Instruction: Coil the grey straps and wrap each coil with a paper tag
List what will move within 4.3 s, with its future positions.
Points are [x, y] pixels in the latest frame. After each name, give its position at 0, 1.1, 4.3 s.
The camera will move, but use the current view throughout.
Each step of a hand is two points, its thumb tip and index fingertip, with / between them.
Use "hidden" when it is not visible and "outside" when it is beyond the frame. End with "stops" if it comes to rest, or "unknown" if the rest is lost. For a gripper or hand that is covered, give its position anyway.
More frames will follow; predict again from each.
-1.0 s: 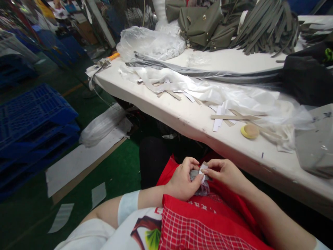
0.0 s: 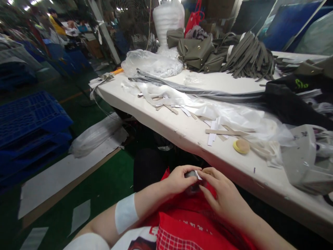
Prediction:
grey strap: [193, 179] [219, 180] hidden
white paper tag: [198, 175] [213, 185] hidden
left hand: [201, 179]/[203, 171] [218, 181]/[216, 177] [192, 125]/[193, 124]
right hand: [205, 184]/[196, 175] outside [258, 95]/[261, 94]

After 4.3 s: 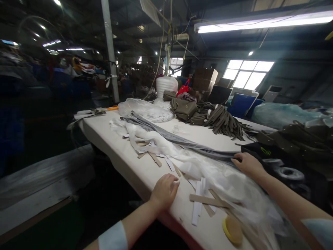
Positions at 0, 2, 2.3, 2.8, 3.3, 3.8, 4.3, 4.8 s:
grey strap: hidden [145, 178] outside outside outside outside outside outside
left hand: [175, 187]/[176, 184] [112, 177]/[114, 190] outside outside outside outside outside outside
right hand: [235, 158]/[237, 157] [152, 205]/[155, 224] [144, 193]/[136, 197] outside outside outside outside outside

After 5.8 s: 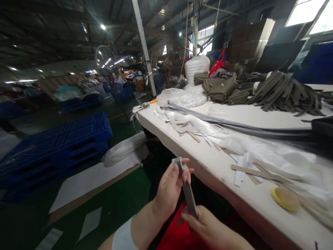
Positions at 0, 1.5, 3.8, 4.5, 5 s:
grey strap: [186, 186] [209, 189] [204, 184] [206, 211] [208, 192]
left hand: [177, 167]/[188, 165] [201, 188]/[203, 208] [201, 163]/[214, 172] [205, 186]/[213, 212] [202, 178]/[212, 189]
right hand: [184, 215]/[183, 231] [217, 192]/[211, 175] [199, 216]/[196, 220] [228, 199]/[219, 183] [217, 205]/[208, 215]

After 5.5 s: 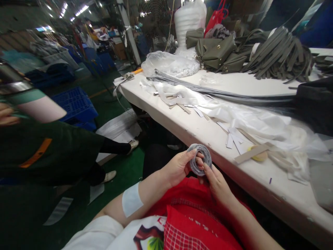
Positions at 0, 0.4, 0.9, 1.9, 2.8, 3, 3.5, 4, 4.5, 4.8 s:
grey strap: [200, 159] [201, 183] [203, 169] [203, 189] [193, 197] [193, 198] [194, 197] [196, 199] stops
white paper tag: hidden hidden hidden hidden [205, 202] [209, 204] [204, 196] [201, 191] [198, 197] [198, 199]
left hand: [195, 151]/[203, 158] [209, 171]/[210, 167] [202, 153]/[205, 157] [203, 187]/[203, 191] [196, 179]/[198, 186] [197, 179]/[199, 186] [198, 180]/[199, 191] [197, 185]/[204, 187] stops
right hand: [204, 164]/[198, 169] [202, 183]/[202, 182] [208, 172]/[204, 170] [244, 141]/[238, 145] [212, 204]/[214, 207] [213, 205]/[219, 213] [203, 197]/[206, 199] [201, 193]/[200, 194] [209, 196]/[202, 200] [208, 201]/[202, 205]

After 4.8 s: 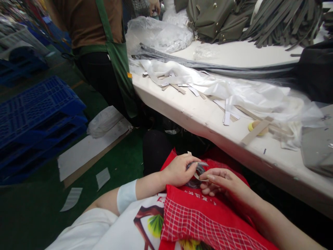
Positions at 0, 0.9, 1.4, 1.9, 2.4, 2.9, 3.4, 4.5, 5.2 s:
grey strap: [197, 175] [200, 175] [200, 175] [200, 174] [197, 172] [198, 172] [200, 175] [195, 167] [205, 172]
white paper tag: [197, 175] [200, 177] [199, 179] [198, 179] [198, 177] [197, 180] [197, 184] [196, 153] [206, 159]
brown paper strip: hidden hidden hidden hidden hidden hidden hidden [270, 143] [223, 102]
left hand: [197, 164]/[203, 164] [200, 164]/[206, 165] [200, 165]/[206, 164] [199, 164]/[204, 163] [197, 163]/[201, 162] [198, 163]/[202, 162] [202, 178]/[205, 170] [197, 161]/[199, 156] [207, 167]/[209, 164]
right hand: [206, 176]/[201, 180] [206, 175]/[201, 183] [204, 176]/[202, 184] [206, 175]/[203, 185] [207, 183]/[201, 180] [203, 178]/[204, 188] [209, 158]/[206, 164] [252, 146]/[246, 133] [203, 154]/[202, 159]

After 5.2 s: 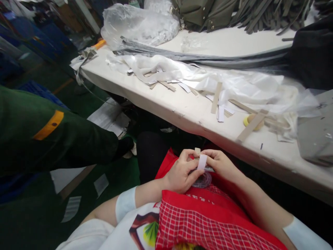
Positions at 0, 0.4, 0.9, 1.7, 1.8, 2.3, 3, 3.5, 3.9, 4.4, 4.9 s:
grey strap: [202, 177] [198, 171] [196, 174] [198, 178] [194, 174] [198, 163] [204, 155] [207, 147] [196, 145] [192, 140] [204, 155]
white paper tag: [201, 162] [201, 151] [197, 156] [200, 169] [198, 170] [201, 161] [201, 159] [206, 153] [196, 150] [191, 142] [203, 156]
left hand: [203, 172]/[206, 167] [203, 156]/[201, 164] [198, 157]/[196, 167] [202, 175]/[199, 164] [202, 176]/[200, 170] [204, 156]/[204, 154] [209, 156]/[205, 153] [208, 149]/[204, 147] [197, 147]/[196, 142] [195, 143]/[193, 138] [206, 161]/[206, 148]
right hand: [198, 158]/[197, 162] [202, 151]/[197, 156] [201, 163]/[195, 157] [201, 166]/[205, 171] [202, 169]/[202, 173] [220, 169]/[209, 155] outside [288, 165]/[282, 165] [202, 156]/[204, 163] [198, 152]/[195, 153] [195, 153]/[198, 158]

